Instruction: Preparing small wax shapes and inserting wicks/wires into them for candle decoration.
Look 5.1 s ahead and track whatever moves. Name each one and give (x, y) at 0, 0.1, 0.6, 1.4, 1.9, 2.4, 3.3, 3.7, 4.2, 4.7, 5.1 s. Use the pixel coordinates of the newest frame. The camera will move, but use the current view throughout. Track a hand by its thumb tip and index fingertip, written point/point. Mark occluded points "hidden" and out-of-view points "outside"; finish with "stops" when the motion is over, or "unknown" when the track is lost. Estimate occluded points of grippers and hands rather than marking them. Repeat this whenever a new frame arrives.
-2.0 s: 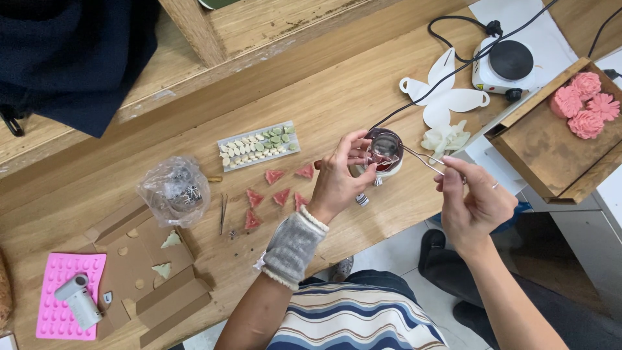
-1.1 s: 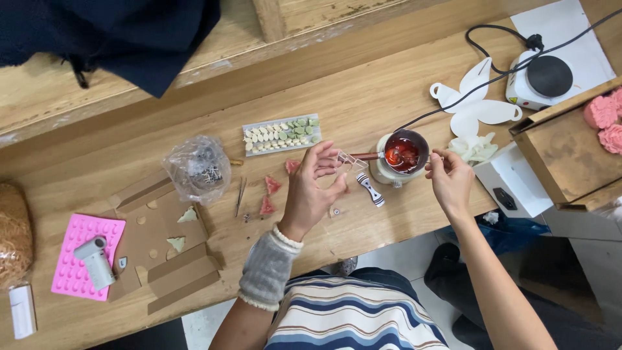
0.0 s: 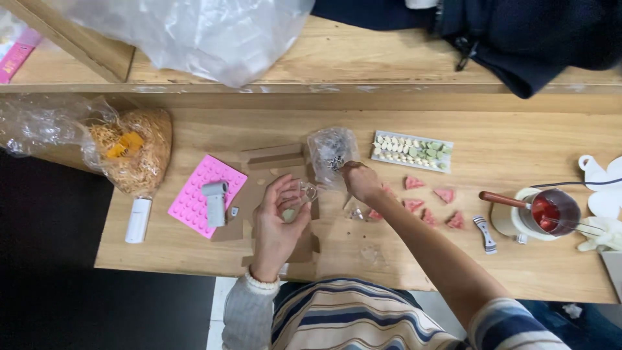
clear plastic tree-shaped mold: (304, 192) (292, 188) (279, 180) (461, 223) (473, 213) (470, 203) (470, 200) stops
short wick with metal base: hidden hidden (353, 148) (476, 205) (487, 199) (485, 207) (486, 200) (479, 209) (479, 210) (479, 206) (478, 205)
left hand: (307, 204)/(289, 174) (294, 200)/(277, 170) (282, 193)/(271, 161) (450, 236)/(470, 205) (465, 229)/(486, 189) (471, 218)/(482, 172) (472, 219)/(485, 176) (474, 223)/(485, 178) (475, 225)/(486, 181) (476, 219)/(482, 174) (477, 219)/(482, 174)
right hand: (346, 173)/(343, 171) (343, 172)/(341, 169) (344, 160)/(343, 158) (478, 208)/(487, 203) (494, 194)/(497, 193) (496, 217)/(498, 208) (504, 211)/(505, 198) (492, 218)/(496, 212) (483, 214)/(489, 205) stops

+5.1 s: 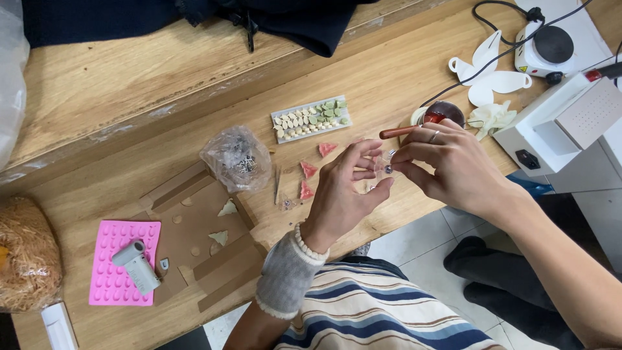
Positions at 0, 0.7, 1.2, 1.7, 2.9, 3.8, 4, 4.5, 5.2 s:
metal spoon with wire handle: (465, 130) (465, 130) (465, 130) (465, 130) (465, 130) (489, 124) (482, 125) (494, 117) (565, 101)
clear plastic tree-shaped mold: (382, 166) (375, 171) (374, 203) (375, 215) (377, 207) stops
clear plastic tree-shaped mold: hidden hidden hidden hidden (313, 215) (385, 169) (391, 167) (407, 155) (427, 143)
short wick with metal base: (389, 169) (379, 171) (375, 204) (374, 214) (376, 208) stops
left hand: (393, 182)/(380, 140) (380, 187)/(371, 153) (378, 217)/(373, 194) (374, 227)/(369, 204) (319, 225)/(312, 202) (401, 178)/(390, 147) (406, 175)/(392, 147) (421, 165)/(409, 136) (444, 156)/(432, 127)
right hand: (397, 171)/(398, 161) (401, 181)/(397, 163) (390, 203)/(383, 198) (381, 212)/(378, 212) (452, 159)/(455, 159) (473, 126)/(469, 123) (467, 127)/(463, 124) (498, 118)/(487, 119) (559, 102)/(539, 102)

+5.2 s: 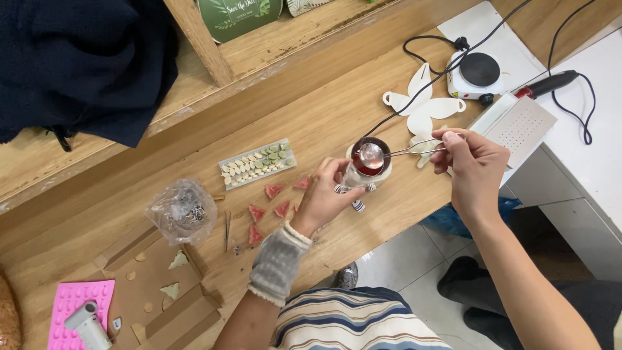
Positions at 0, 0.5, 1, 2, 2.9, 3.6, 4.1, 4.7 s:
metal spoon with wire handle: (398, 153) (417, 146) (401, 157) (398, 161) (398, 159) (401, 152) stops
clear plastic tree-shaped mold: (347, 179) (351, 182) (362, 176) (362, 175) (273, 195) (138, 285) (101, 324) (159, 276)
left hand: (363, 191)/(351, 162) (351, 195)/(349, 164) (369, 187)/(356, 160) (369, 188)/(355, 160) (282, 211)/(263, 182) (160, 295)/(121, 274) (121, 334)/(81, 316) (178, 291)/(148, 262)
right hand: (449, 133)/(435, 134) (473, 122)/(456, 124) (446, 148)/(435, 146) (433, 160)/(429, 152) (412, 151)/(410, 150) (227, 217)/(222, 213) (216, 207)/(220, 207) (212, 193)/(221, 198)

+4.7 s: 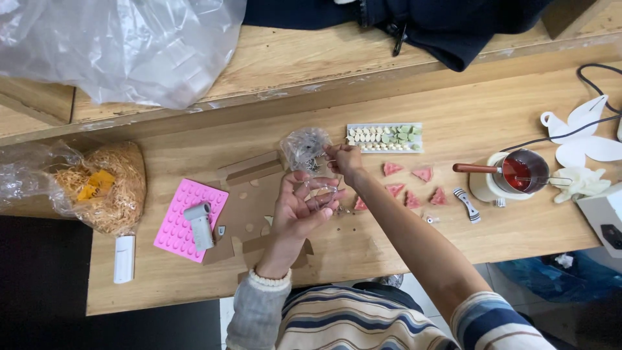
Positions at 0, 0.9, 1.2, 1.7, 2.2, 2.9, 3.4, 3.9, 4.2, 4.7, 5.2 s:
clear plastic tree-shaped mold: (319, 192) (476, 190) (479, 189) (479, 185) (485, 187) (487, 186) (489, 186) (487, 185) (490, 186) (485, 193) (469, 218)
short wick with metal base: (328, 158) (481, 194) (485, 190) (487, 187) (487, 188) (494, 191) (498, 188) (493, 187) (494, 186) (484, 195) (471, 218)
left hand: (330, 212)/(313, 176) (471, 213)/(467, 174) (474, 212)/(470, 174) (475, 211)/(471, 171) (474, 214)/(470, 174) (482, 214)/(476, 174) (483, 215)/(477, 173) (483, 212)/(476, 171) (482, 210)/(476, 171) (477, 215)/(471, 180) (438, 217)/(427, 174)
right hand: (326, 146)/(331, 154) (485, 203)/(485, 192) (488, 201)/(487, 190) (488, 200)/(484, 182) (511, 198)/(512, 185) (494, 201)/(498, 182) (497, 197)/(500, 183) (491, 198)/(494, 185) (502, 195)/(509, 175) (501, 208)/(489, 199) (484, 225)/(477, 222)

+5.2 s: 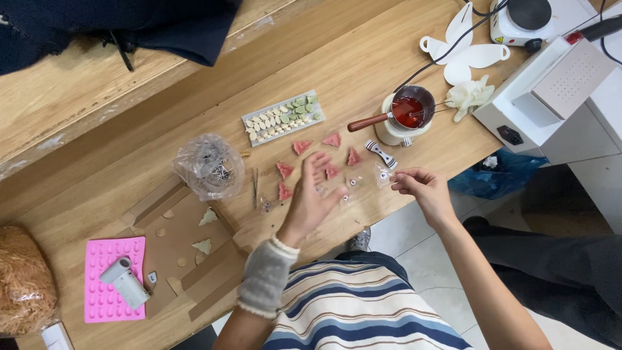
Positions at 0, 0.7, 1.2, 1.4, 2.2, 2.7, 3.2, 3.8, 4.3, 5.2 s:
metal spoon with wire handle: (431, 110) (431, 110) (431, 110) (431, 110) (433, 116) (444, 106) (446, 104) (425, 113) (429, 110) (429, 111)
clear plastic tree-shaped mold: hidden (314, 230) (311, 231) (309, 227) (343, 165) (355, 157) stops
left hand: (349, 191)/(325, 152) (274, 220)/(263, 204) (317, 244)/(299, 211) (316, 231)/(307, 215) (349, 169)/(340, 157) (360, 155)/(350, 145) (356, 152)/(349, 144) (355, 151)/(347, 143) (357, 151)/(348, 143) (356, 157)/(346, 146)
right hand: (402, 175)/(396, 174) (390, 177)/(389, 179) (403, 176)/(404, 184) (430, 146)/(439, 140) (435, 112)/(434, 108) (441, 105)/(438, 103) (438, 113)/(437, 106) (440, 103)/(433, 106) (431, 110)/(425, 107) (443, 105)/(436, 105)

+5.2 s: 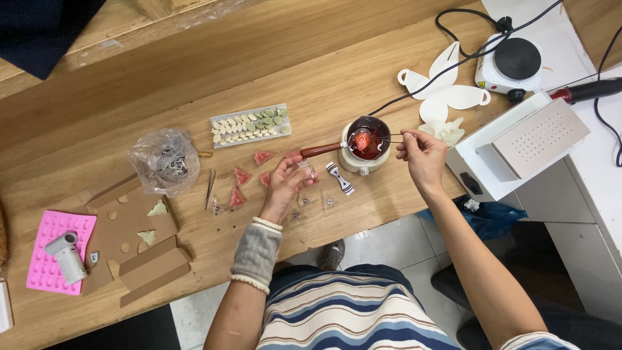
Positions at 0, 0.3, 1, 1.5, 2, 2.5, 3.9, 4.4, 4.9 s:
metal spoon with wire handle: (384, 138) (383, 139) (385, 138) (394, 134) (410, 129) (402, 147) (412, 133) (392, 144) (378, 154)
clear plastic tree-shaped mold: (304, 171) (261, 170) (264, 189) (305, 179) (356, 151) (366, 149) (354, 148) (258, 179) (132, 223)
left hand: (308, 171)/(302, 159) (267, 174)/(259, 157) (277, 202)/(261, 174) (325, 187)/(312, 154) (364, 164)/(352, 124) (375, 160)/(363, 119) (364, 162)/(348, 119) (277, 190)/(248, 152) (156, 227)/(114, 198)
right hand: (406, 133)/(401, 131) (391, 144)/(388, 136) (394, 143)/(393, 138) (410, 136)/(407, 131) (455, 130)/(444, 124) (435, 162)/(432, 152) (446, 131)/(438, 128) (398, 133)/(409, 123) (239, 200)/(237, 200)

